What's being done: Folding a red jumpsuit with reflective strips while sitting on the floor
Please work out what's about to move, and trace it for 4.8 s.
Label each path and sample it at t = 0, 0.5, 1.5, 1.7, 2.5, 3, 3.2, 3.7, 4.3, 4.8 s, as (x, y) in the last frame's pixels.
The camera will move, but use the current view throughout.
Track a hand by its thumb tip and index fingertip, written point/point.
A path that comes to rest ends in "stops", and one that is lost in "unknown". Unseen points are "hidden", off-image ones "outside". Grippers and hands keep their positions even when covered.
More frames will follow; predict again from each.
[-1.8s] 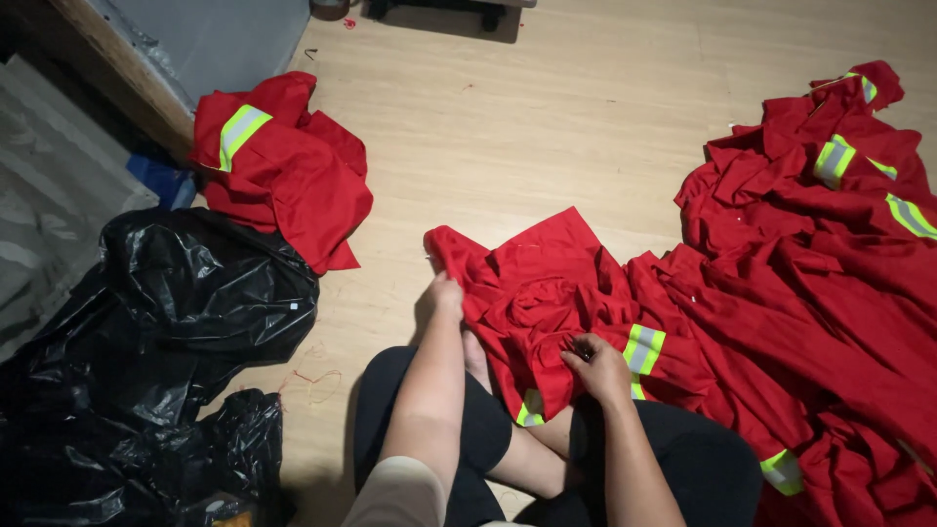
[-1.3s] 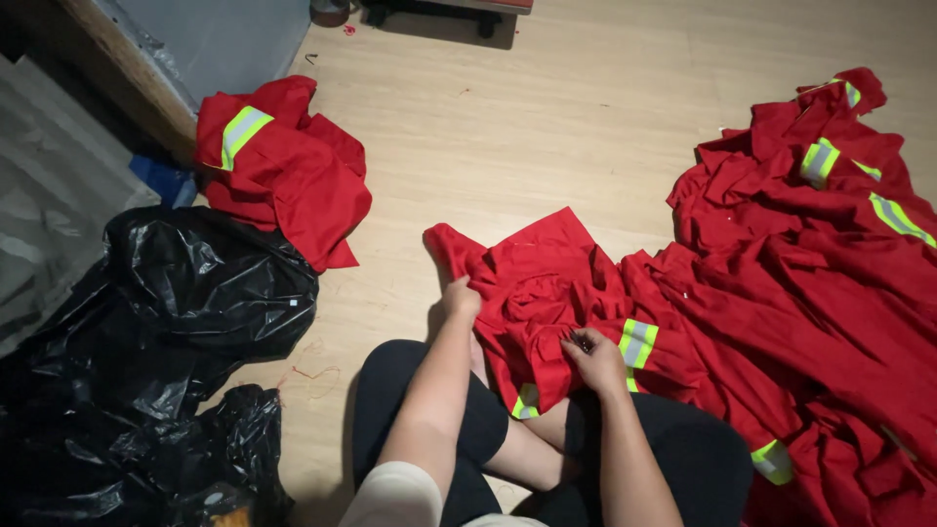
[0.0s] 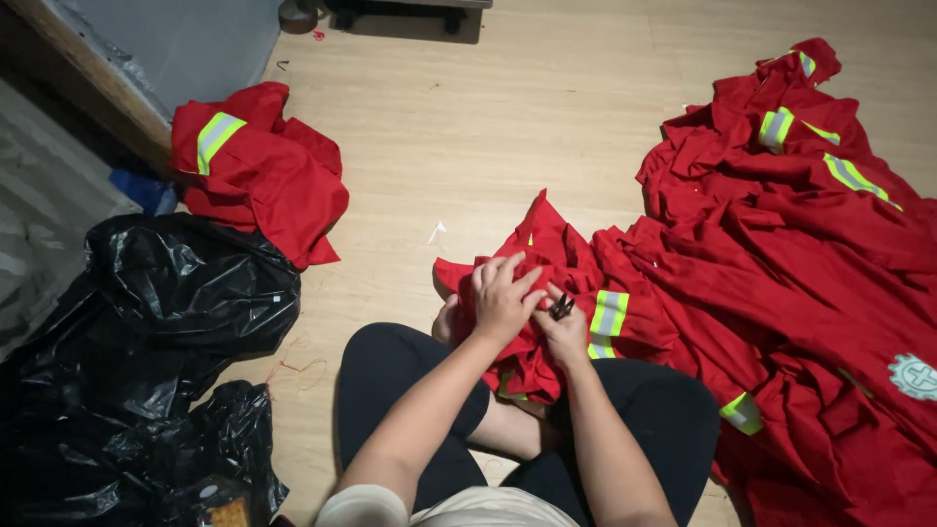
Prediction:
red jumpsuit with reflective strips and white logo: (539, 285) (529, 296) (534, 295) (533, 295) (521, 292) (511, 292) (509, 291) (510, 291) (495, 288) (498, 288)
small black thread snips: (562, 306) (562, 306) hidden hidden hidden (547, 311) (538, 312) (552, 316) (590, 300) (636, 291)
left hand: (544, 290)/(540, 268) (476, 265)/(481, 265) (487, 285)/(480, 280) (482, 294)/(477, 287) (383, 278)/(362, 286) (470, 288)/(466, 277) (488, 301)/(484, 296) (487, 287)/(489, 288) (402, 253)/(392, 244) (449, 257)/(456, 262)
right hand: (533, 309)/(548, 285) (529, 309)/(540, 286) (485, 341)/(475, 328) (481, 342)/(473, 335) (496, 342)/(485, 328) (527, 315)/(540, 291) (532, 323)/(534, 302) (531, 330)/(528, 318) (570, 298)/(576, 287) (569, 303)/(566, 272)

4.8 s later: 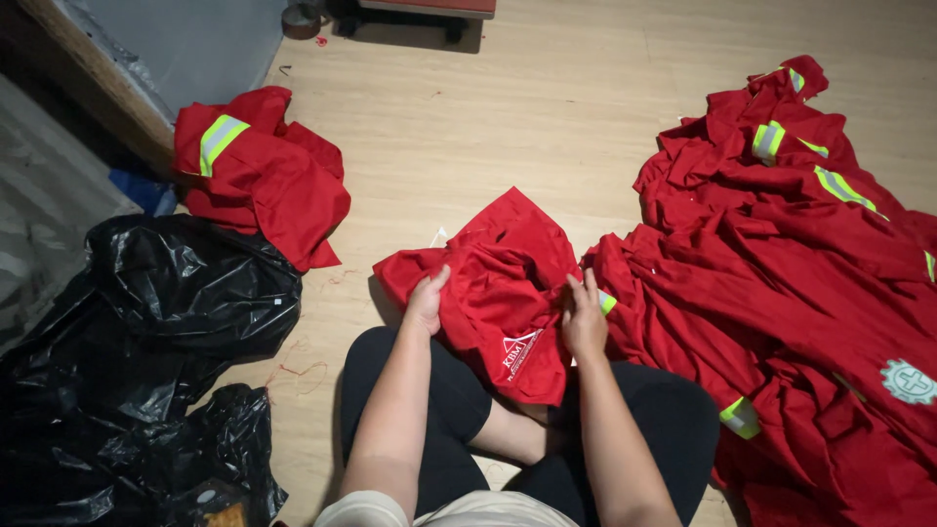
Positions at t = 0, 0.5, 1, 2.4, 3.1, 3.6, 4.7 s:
red jumpsuit with reflective strips and white logo: (501, 293) (506, 289) (507, 289) (472, 275) (473, 271) (471, 272) (483, 284)
small black thread snips: (637, 298) (680, 290) (651, 288) hidden (582, 366) (582, 366) hidden
left hand: (452, 261)/(458, 267) (417, 256)/(422, 267) (420, 259)/(421, 270) (372, 272)/(345, 289) (503, 306)/(484, 290) (489, 278)/(488, 278) (438, 263)/(414, 244)
right hand: (571, 309)/(567, 278) (662, 280)/(670, 272) (636, 282)/(643, 276) (568, 348)/(577, 343) (488, 345)/(505, 318) (519, 333)/(519, 328) (585, 378)/(580, 367)

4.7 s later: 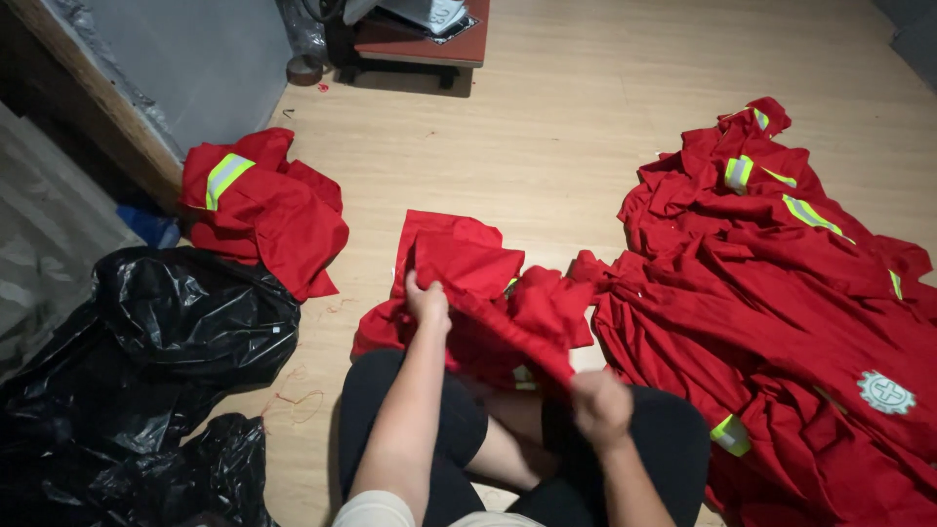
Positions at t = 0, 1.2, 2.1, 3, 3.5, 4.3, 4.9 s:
red jumpsuit with reflective strips and white logo: (480, 305) (470, 307) (514, 309) (535, 314) stops
left hand: (437, 287)/(413, 270) (434, 342)/(434, 339) (419, 253)/(407, 251) (525, 347)/(510, 344) (503, 340)/(498, 337) (495, 324)/(500, 318) (504, 339)/(505, 333)
right hand: (580, 391)/(575, 381) (531, 362)/(536, 357) (600, 244)/(600, 235) (534, 327)/(538, 329) (517, 336)/(521, 336) stops

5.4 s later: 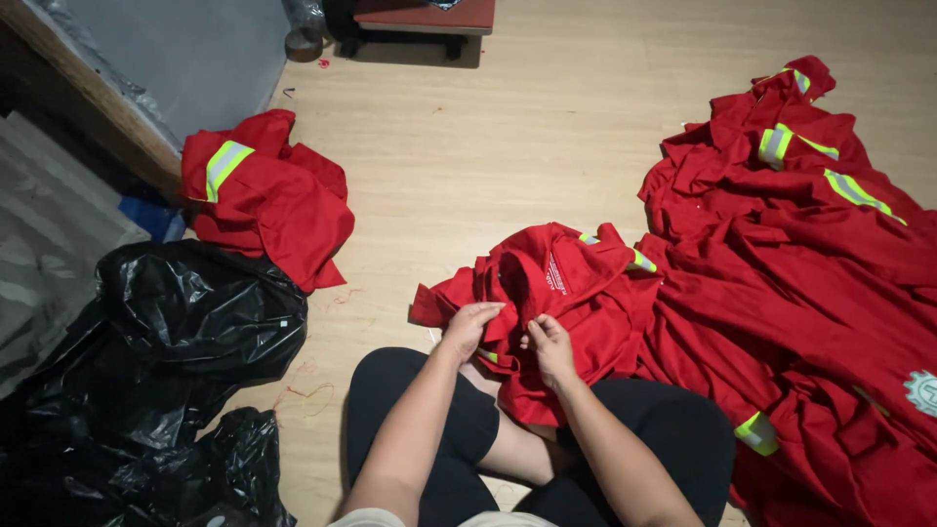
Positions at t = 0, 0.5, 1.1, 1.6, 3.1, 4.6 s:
left hand: (501, 308)/(507, 301) (519, 330)/(513, 319) (512, 327)/(511, 324) (513, 328)/(512, 325) (507, 331)/(502, 339) (510, 335)/(501, 337)
right hand: (529, 321)/(532, 321) (526, 323)/(529, 326) (518, 329)/(522, 332) (522, 330)/(523, 333) (512, 337)/(516, 338) (523, 332)/(522, 326)

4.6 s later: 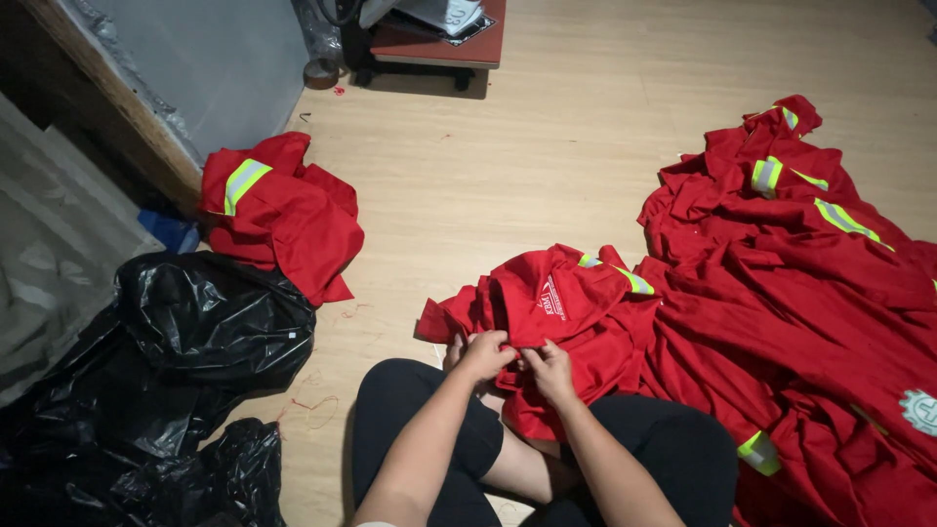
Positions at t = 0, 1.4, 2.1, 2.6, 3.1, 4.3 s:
left hand: (513, 351)/(505, 353) (510, 354)/(505, 357) (510, 359)/(501, 362) (511, 363)/(503, 364) (511, 364)/(503, 366) (487, 316)/(475, 313)
right hand: (526, 348)/(524, 343) (521, 356)/(523, 344) (524, 361)/(518, 353) (517, 370)/(517, 363) (516, 375)/(524, 370) (530, 337)/(540, 325)

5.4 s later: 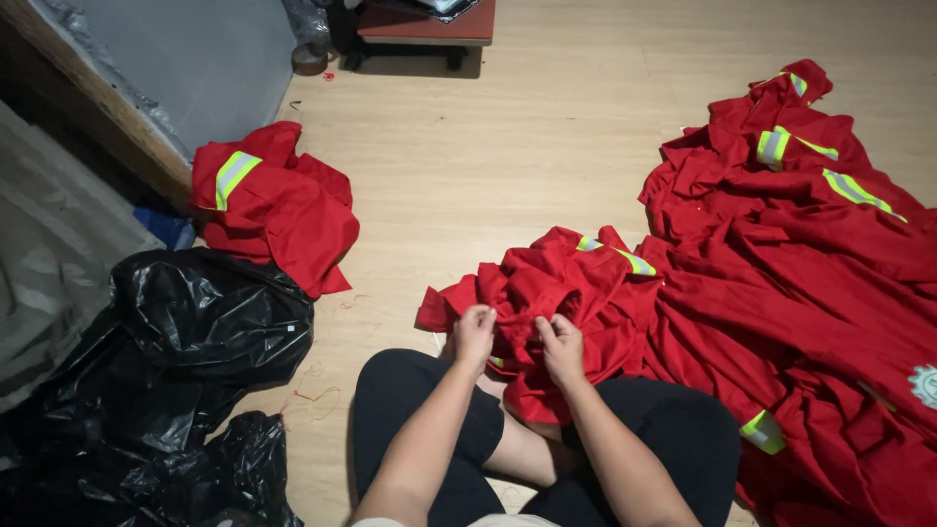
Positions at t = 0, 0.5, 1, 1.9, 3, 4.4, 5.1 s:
left hand: (491, 310)/(489, 310) (503, 314)/(508, 313) (490, 304)/(494, 307) (520, 324)/(500, 307) (493, 312)/(493, 313) (510, 324)/(512, 327) (499, 352)/(495, 316)
right hand: (536, 318)/(537, 332) (518, 334)/(522, 318) (504, 350)/(514, 344) (513, 338)/(515, 338) (553, 314)/(560, 300) (534, 318)/(533, 313) (555, 300)/(541, 291)

